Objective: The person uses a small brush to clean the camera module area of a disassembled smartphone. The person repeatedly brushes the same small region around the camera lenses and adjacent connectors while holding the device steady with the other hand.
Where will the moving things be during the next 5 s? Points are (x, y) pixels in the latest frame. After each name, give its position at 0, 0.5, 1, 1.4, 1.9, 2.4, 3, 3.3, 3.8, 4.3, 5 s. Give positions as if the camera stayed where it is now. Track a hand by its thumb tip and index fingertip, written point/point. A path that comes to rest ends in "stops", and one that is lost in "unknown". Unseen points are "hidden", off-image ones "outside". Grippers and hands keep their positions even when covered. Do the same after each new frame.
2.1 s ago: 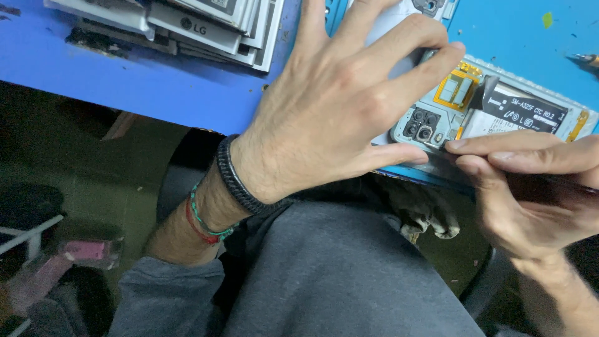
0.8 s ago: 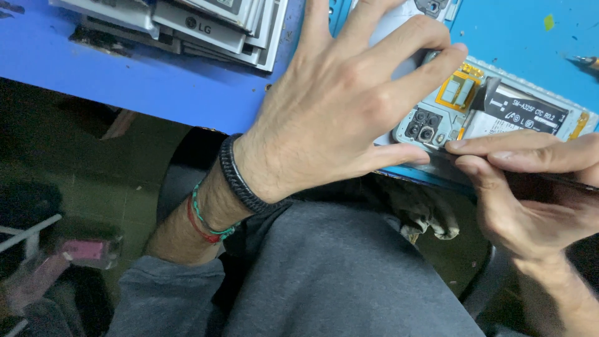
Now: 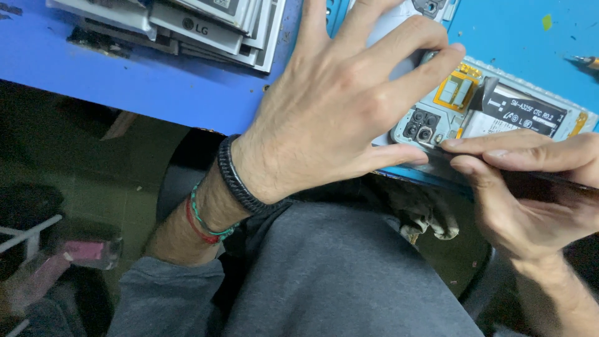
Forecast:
right hand: (455, 143)/(492, 165) (454, 137)/(473, 168) (450, 142)/(497, 163) (448, 146)/(495, 159) (452, 137)/(458, 152) (449, 140)/(469, 164) (452, 137)/(484, 168) (457, 139)/(494, 162) (452, 142)/(483, 161) (455, 132)/(460, 157) (456, 138)/(477, 165)

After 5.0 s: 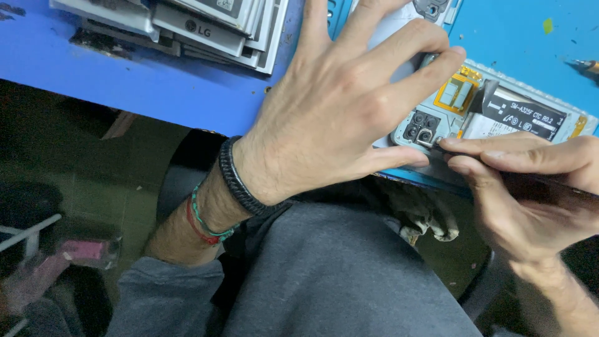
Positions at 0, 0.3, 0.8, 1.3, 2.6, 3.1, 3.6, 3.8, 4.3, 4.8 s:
small dark-handled brush: (515, 174) (513, 175) (515, 174) (514, 172) (520, 153) stops
right hand: (456, 140)/(477, 167) (449, 140)/(462, 164) (453, 147)/(495, 163) (453, 137)/(469, 167) (460, 125)/(503, 140) (465, 118)/(492, 149) (461, 131)/(505, 145) (460, 117)/(485, 149) (462, 122)/(497, 143) (464, 121)/(485, 145)

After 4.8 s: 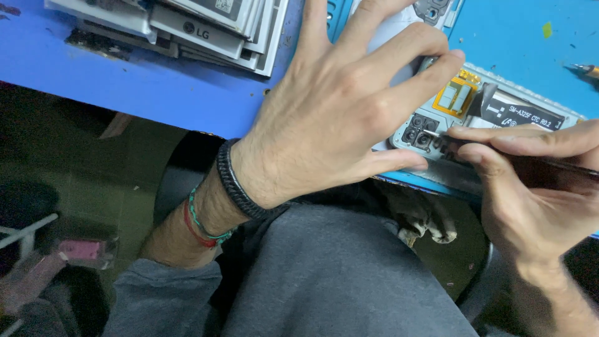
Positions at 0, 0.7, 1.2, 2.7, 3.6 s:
small dark-handled brush: (519, 158) (516, 157) (518, 159) (533, 165) (524, 169)
left hand: (422, 163)/(447, 52) (420, 163)/(448, 51) (421, 161)/(445, 54) (420, 170)/(452, 47) (416, 173)/(451, 44)
right hand: (462, 125)/(483, 149) (456, 122)/(481, 148) (455, 131)/(497, 147) (456, 138)/(501, 150) (449, 147)/(484, 152)

